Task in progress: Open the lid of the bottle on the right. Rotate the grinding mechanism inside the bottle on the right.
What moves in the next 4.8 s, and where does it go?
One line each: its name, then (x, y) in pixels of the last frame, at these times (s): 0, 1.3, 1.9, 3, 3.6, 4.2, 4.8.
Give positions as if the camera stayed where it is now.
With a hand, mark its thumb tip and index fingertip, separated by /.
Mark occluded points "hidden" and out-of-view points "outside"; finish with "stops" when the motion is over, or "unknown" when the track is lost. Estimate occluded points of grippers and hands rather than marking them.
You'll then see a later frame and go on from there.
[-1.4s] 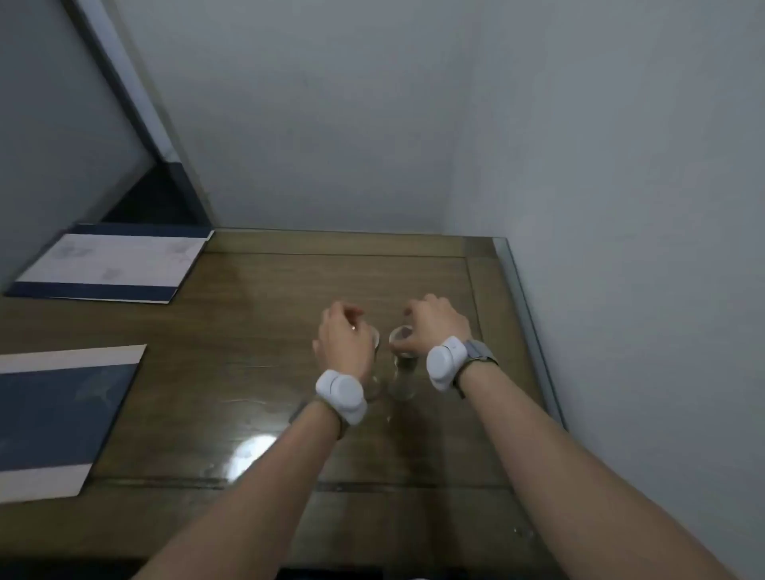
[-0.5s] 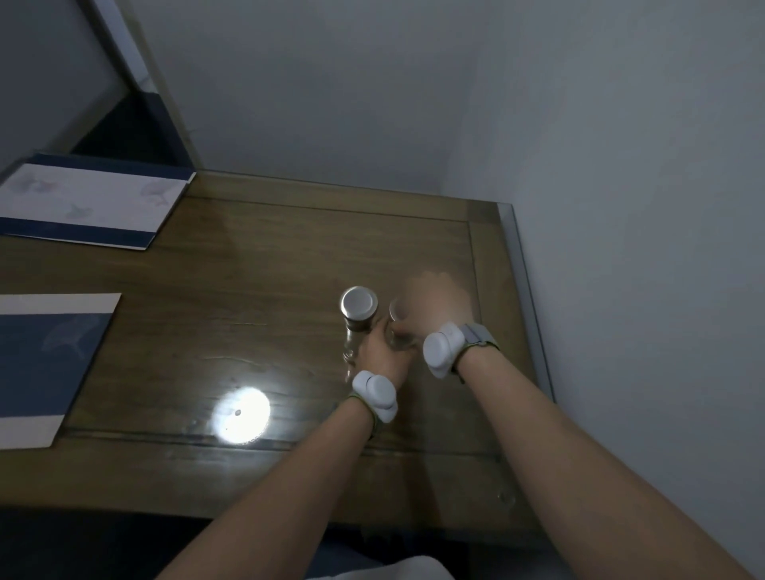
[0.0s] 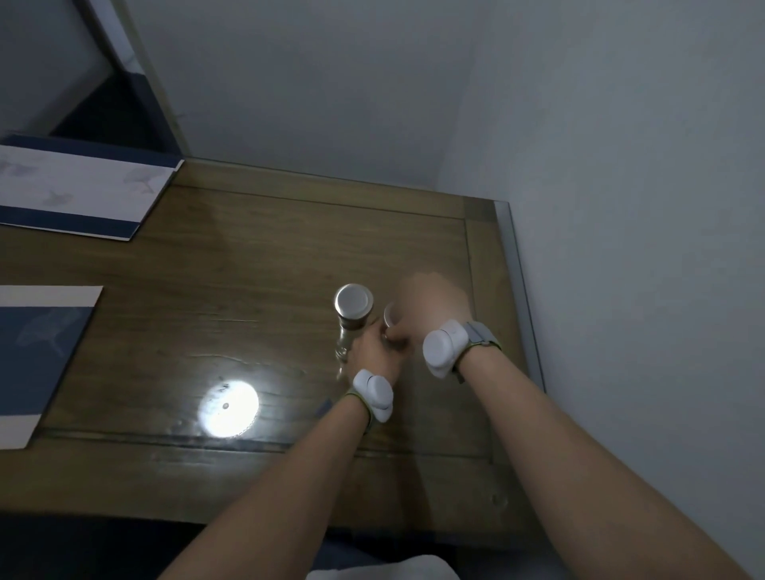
glass grinder bottle with black top: (396, 338) (398, 346) (397, 356) (443, 283) (456, 271) (458, 273) (463, 285)
round silver bottle lid: (398, 315) (422, 370) (415, 400) (433, 420) stops
left hand: (400, 344)/(388, 332) (408, 362)/(396, 340) (408, 369)/(394, 348) (455, 305)/(463, 267) (454, 302)/(472, 276) (473, 297)/(482, 271) (466, 310)/(486, 280)
right hand: (388, 330)/(402, 305) (405, 380)/(431, 359) (412, 414)/(422, 386) (446, 280)/(456, 268) (462, 272)/(469, 250) (456, 263)/(479, 267) (470, 284)/(468, 263)

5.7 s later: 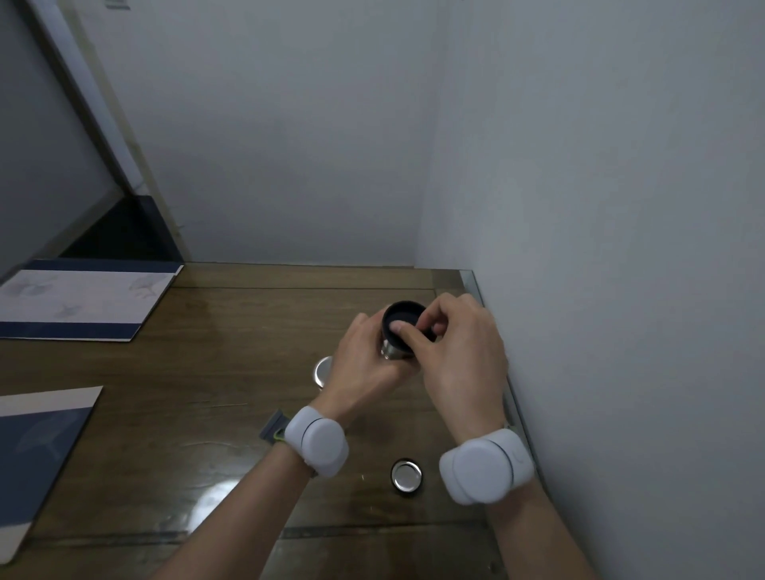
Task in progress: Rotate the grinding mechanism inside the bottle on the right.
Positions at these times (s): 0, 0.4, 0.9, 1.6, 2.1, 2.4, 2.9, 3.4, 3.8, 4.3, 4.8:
glass grinder bottle with black top: (400, 335) (395, 333) (399, 338) (397, 316) (405, 312) (403, 316) (410, 326) (404, 316) (403, 305) (406, 310) (405, 303)
left hand: (418, 355)/(424, 322) (417, 348)/(427, 315) (411, 361)/(421, 321) (417, 323)/(422, 289) (424, 322)/(423, 288) (419, 335)/(420, 297) (424, 346)/(428, 307) (424, 334)/(424, 295) (425, 314)/(428, 277) (417, 334)/(443, 281) (422, 319)/(429, 287)
right hand: (394, 320)/(421, 330) (387, 325)/(415, 332) (409, 338)/(409, 322) (390, 304)/(417, 300) (391, 295)/(422, 293) (412, 322)/(409, 297) (417, 329)/(421, 315) (394, 309)/(430, 315) (392, 289)/(425, 297) (416, 310)/(421, 295) (413, 302)/(424, 301)

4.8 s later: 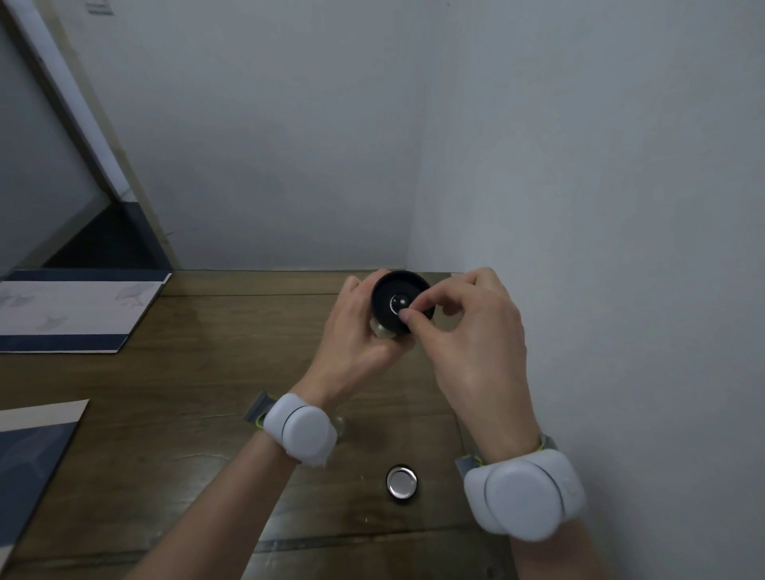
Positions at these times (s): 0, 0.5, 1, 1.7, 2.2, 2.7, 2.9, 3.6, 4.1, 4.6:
glass grinder bottle with black top: (396, 310) (399, 308) (395, 307) (408, 317) (405, 306) (405, 304) (404, 305) (410, 304) (403, 300) (414, 320)
left hand: (414, 325)/(420, 293) (417, 321)/(416, 292) (418, 317)/(419, 282) (418, 344)/(445, 291) (422, 317)/(430, 277) (427, 314)/(430, 283) (419, 325)/(426, 281) (424, 315)/(426, 285) (419, 305)/(418, 278) (417, 346)/(431, 311)
right hand: (404, 309)/(415, 308) (406, 306)/(418, 302) (396, 307)/(410, 305) (415, 319)/(418, 302) (399, 290)/(430, 295) (396, 290)/(429, 297) (409, 311)/(423, 292) (412, 302)/(424, 286) (402, 290)/(421, 281) (431, 319)/(419, 297)

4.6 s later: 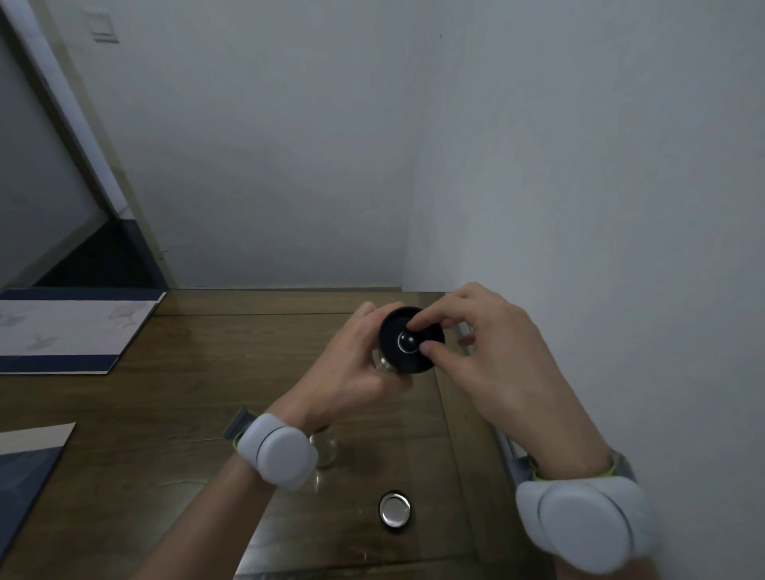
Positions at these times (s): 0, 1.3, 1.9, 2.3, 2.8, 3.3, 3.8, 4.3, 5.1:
glass grinder bottle with black top: (404, 347) (406, 337) (408, 328) (410, 319) (401, 318) (403, 318) (405, 320) (403, 346) (405, 322)
left hand: (407, 372)/(420, 338) (414, 359)/(424, 321) (421, 347)/(425, 309) (426, 331)/(424, 300) (418, 328)/(415, 301) (421, 326)/(414, 300) (416, 323)/(416, 302) (407, 380)/(432, 337) (430, 339)/(443, 299)
right hand: (420, 346)/(408, 324) (415, 339)/(424, 328) (407, 326)/(419, 308) (406, 309)/(427, 302) (406, 314)/(422, 310) (403, 313)/(422, 311) (400, 309)/(424, 318) (419, 345)/(414, 324) (414, 322)/(427, 314)

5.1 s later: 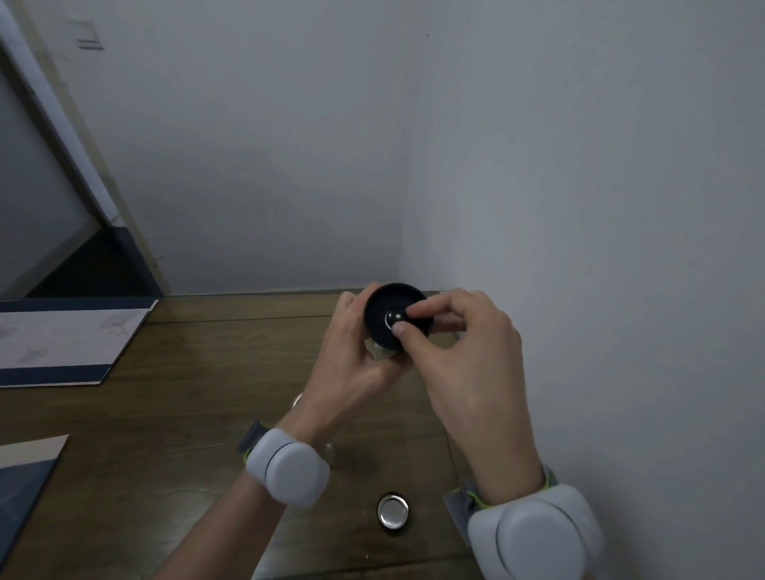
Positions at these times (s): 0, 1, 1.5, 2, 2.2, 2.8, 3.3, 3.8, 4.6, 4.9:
glass grinder bottle with black top: (391, 324) (395, 327) (395, 321) (387, 322) (382, 324) (388, 309) (395, 308) (404, 307) (386, 309) (389, 308)
left hand: (417, 340)/(428, 300) (416, 339)/(416, 307) (409, 330)/(406, 300) (405, 328)/(400, 298) (396, 331)/(397, 299) (401, 315)/(397, 288) (414, 314)/(403, 288) (418, 314)/(412, 285) (407, 331)/(399, 291) (407, 331)/(400, 290)
right hand: (400, 323)/(413, 315) (391, 327)/(413, 317) (387, 308)/(418, 312) (377, 305)/(406, 316) (377, 323)/(400, 320) (388, 306)/(403, 308) (398, 302)/(415, 302) (399, 303)/(423, 308) (480, 304)/(479, 300) (476, 297)/(467, 304)

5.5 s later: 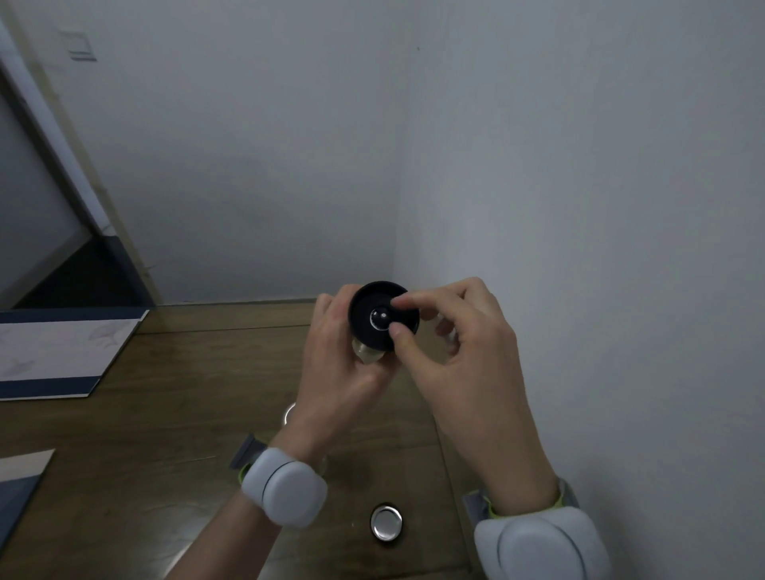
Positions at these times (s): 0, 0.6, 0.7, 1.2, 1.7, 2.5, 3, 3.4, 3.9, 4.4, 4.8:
left hand: (399, 332)/(391, 299) (400, 334)/(389, 306) (402, 333)/(391, 307) (403, 334)/(393, 305) (393, 336)/(385, 304) (401, 365)/(409, 319) (404, 360)/(415, 315) (410, 348)/(416, 306) (415, 328)/(402, 295) (396, 329)/(392, 293) (407, 337)/(400, 303)
right hand: (393, 328)/(397, 308) (382, 328)/(399, 324) (383, 327)/(401, 322) (385, 327)/(401, 325) (381, 321)/(397, 333) (396, 339)/(395, 316) (394, 334)/(399, 324) (391, 328)/(406, 325) (382, 314)/(404, 317) (380, 314)/(402, 307) (383, 325)/(412, 319)

